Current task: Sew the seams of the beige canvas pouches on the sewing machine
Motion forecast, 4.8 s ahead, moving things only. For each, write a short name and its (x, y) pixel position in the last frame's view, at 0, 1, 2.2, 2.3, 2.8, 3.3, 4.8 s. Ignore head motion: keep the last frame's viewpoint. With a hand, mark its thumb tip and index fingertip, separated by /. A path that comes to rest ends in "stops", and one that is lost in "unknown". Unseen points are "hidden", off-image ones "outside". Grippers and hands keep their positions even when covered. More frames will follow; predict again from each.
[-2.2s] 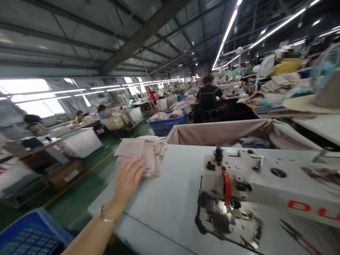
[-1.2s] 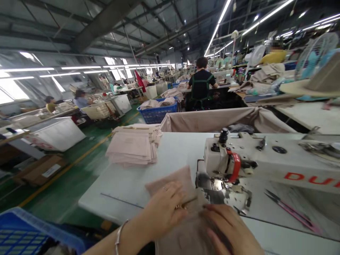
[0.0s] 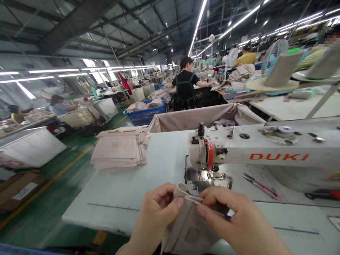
beige canvas pouch: (189, 223) (170, 175) (176, 179) (176, 179) (181, 179) (180, 181) (179, 169)
right hand: (202, 207)/(208, 218) (201, 187)/(195, 185) (207, 196)/(199, 190) (207, 197)/(198, 191) (217, 185)/(218, 183) (209, 205)/(207, 207) (212, 184)/(206, 181)

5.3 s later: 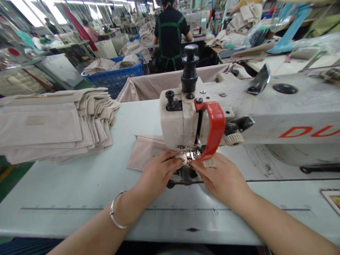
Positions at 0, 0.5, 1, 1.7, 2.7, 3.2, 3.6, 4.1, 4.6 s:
beige canvas pouch: (154, 152) (156, 153) (156, 157) (156, 151) (154, 143) (155, 142) (154, 143) (146, 167) (154, 179)
left hand: (178, 166)/(186, 162) (181, 173)/(180, 171) (184, 177)/(191, 172) (184, 172)/(189, 166) (182, 161)/(186, 159) (180, 156)/(184, 154) (180, 155)/(183, 154) (182, 166)/(185, 160) unknown
right hand: (200, 170)/(191, 166) (221, 170)/(216, 161) (195, 191)/(185, 184) (195, 185)/(185, 174) (195, 176)/(187, 162) (194, 175)/(187, 162) (194, 175)/(187, 161) (194, 176)/(186, 164) (190, 180)/(180, 165)

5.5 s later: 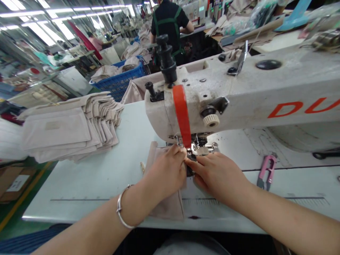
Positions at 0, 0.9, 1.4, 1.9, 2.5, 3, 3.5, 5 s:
beige canvas pouch: (166, 181) (170, 176) (170, 179) (172, 178) (173, 178) (168, 176) (168, 165) (159, 130)
left hand: (178, 166)/(187, 164) (160, 169)/(153, 152) (148, 181)/(143, 166) (184, 217)/(195, 211) (189, 217)/(200, 215) (186, 220)/(195, 219) (185, 201)/(192, 198) (181, 147)/(184, 146)
right hand: (196, 173)/(188, 162) (199, 173)/(187, 169) (193, 197)/(197, 199) (207, 227)/(197, 221) (213, 230)/(199, 222) (207, 229)/(192, 219) (202, 213)/(189, 205) (194, 163)/(189, 155)

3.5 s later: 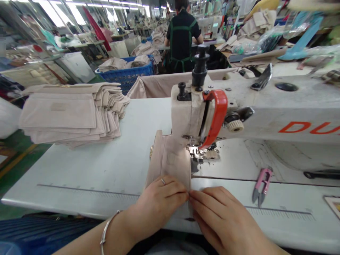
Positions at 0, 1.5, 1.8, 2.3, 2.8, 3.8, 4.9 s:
beige canvas pouch: (170, 164) (164, 129) (150, 152) (158, 166) (158, 172) (157, 154) (161, 149)
left hand: (184, 201)/(191, 200) (183, 149)/(186, 149) (184, 154)/(186, 156) (179, 159)/(186, 153) (188, 202)/(191, 168) (187, 173)/(190, 167) (186, 167)/(191, 164)
right hand: (200, 215)/(188, 206) (195, 167)/(191, 158) (195, 166)/(190, 158) (195, 174)/(184, 166) (198, 180)/(191, 178) (202, 170)/(190, 161) (194, 168)/(191, 169)

